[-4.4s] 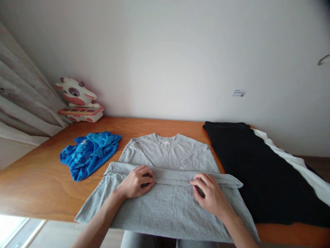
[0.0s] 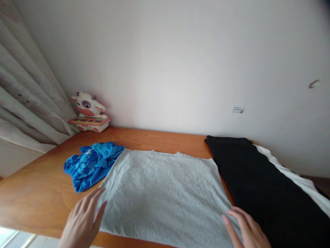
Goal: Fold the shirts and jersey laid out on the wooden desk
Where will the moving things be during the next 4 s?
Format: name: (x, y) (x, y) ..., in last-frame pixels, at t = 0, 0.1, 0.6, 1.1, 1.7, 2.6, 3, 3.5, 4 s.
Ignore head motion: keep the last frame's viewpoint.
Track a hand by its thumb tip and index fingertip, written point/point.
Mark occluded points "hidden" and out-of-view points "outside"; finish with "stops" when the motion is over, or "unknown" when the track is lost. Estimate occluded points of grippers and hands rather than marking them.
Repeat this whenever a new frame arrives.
left hand: (105, 202)/(109, 190) (131, 204)/(136, 188) (159, 214)/(167, 195) (158, 214)/(168, 195) (151, 214)/(156, 193) (120, 206)/(124, 186) (120, 205)/(123, 186) (151, 188)/(152, 170) (156, 190)/(157, 174)

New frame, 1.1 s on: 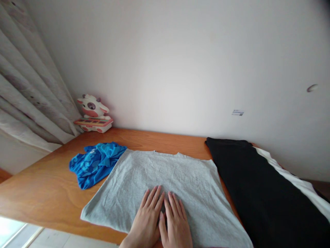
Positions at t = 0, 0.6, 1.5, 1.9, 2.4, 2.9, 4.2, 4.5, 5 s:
left hand: (158, 212)/(168, 194) (152, 212)/(156, 192) (122, 204)/(126, 185) (121, 204)/(125, 185) (152, 187)/(153, 170) (157, 190)/(157, 174) (145, 170)/(141, 161) (173, 180)/(172, 167) (168, 177)/(170, 166)
right hand: (162, 216)/(163, 196) (160, 217)/(163, 199) (178, 223)/(179, 201) (217, 226)/(213, 207) (215, 224)/(214, 204) (186, 200)/(190, 187) (199, 185)/(207, 175) (200, 185)/(207, 176) (172, 175)/(171, 166)

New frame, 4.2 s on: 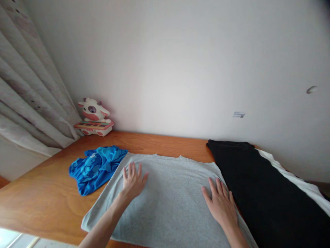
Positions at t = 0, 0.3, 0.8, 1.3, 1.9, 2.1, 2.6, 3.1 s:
left hand: (147, 174)/(142, 165) (176, 185)/(174, 171) (171, 181)/(173, 170) (144, 166)/(141, 158) (141, 164)/(137, 157) (141, 164)/(137, 157) (134, 163)/(131, 158) (134, 163)/(132, 158)
right hand: (203, 189)/(210, 179) (204, 189)/(211, 179) (174, 179)/(174, 170) (193, 175)/(198, 166) (202, 171)/(206, 164) (202, 171)/(206, 165) (206, 171)/(208, 167) (206, 171)/(208, 167)

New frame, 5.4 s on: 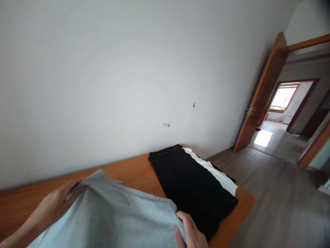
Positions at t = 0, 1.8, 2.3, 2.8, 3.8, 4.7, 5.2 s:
blue sports jersey: outside outside outside outside (100, 244) (96, 227) (94, 223)

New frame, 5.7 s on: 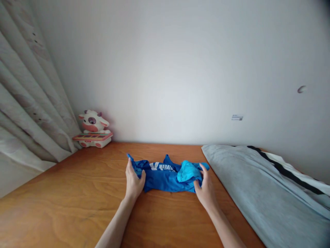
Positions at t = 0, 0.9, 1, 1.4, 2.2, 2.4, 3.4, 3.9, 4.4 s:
blue sports jersey: (168, 176) (178, 178) (178, 178) (177, 181) (171, 197) (172, 195) (169, 191) (170, 191) (172, 185)
left hand: (142, 171)/(135, 159) (148, 174)/(150, 169) (148, 173)/(149, 169) (150, 172)/(151, 174) (140, 169)/(137, 177) (140, 166)/(138, 175) (146, 174)/(146, 163) (150, 182)/(157, 177) (148, 168)/(147, 167)
right hand: (196, 177)/(197, 167) (199, 171)/(194, 173) (199, 171)/(194, 173) (199, 171)/(192, 172) (200, 176)/(193, 180) (204, 174)/(200, 174) (191, 178)/(194, 171) (179, 190)/(178, 191) (192, 174)/(192, 172)

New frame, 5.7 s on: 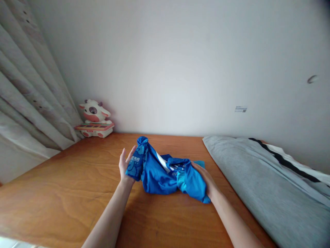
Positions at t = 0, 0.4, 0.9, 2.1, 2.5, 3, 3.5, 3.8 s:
blue sports jersey: (169, 176) (172, 180) (169, 203) (174, 182) (174, 182) (173, 182) (175, 179) (173, 183)
left hand: (128, 149)/(138, 147) (163, 175)/(160, 161) (161, 177)/(171, 177) unknown
right hand: (192, 161)/(187, 164) (183, 175)/(184, 172) (179, 172)/(182, 179) (197, 165)/(204, 163) (202, 162)/(202, 163) (199, 166)/(202, 161) (205, 165)/(204, 165) (204, 168)/(205, 168)

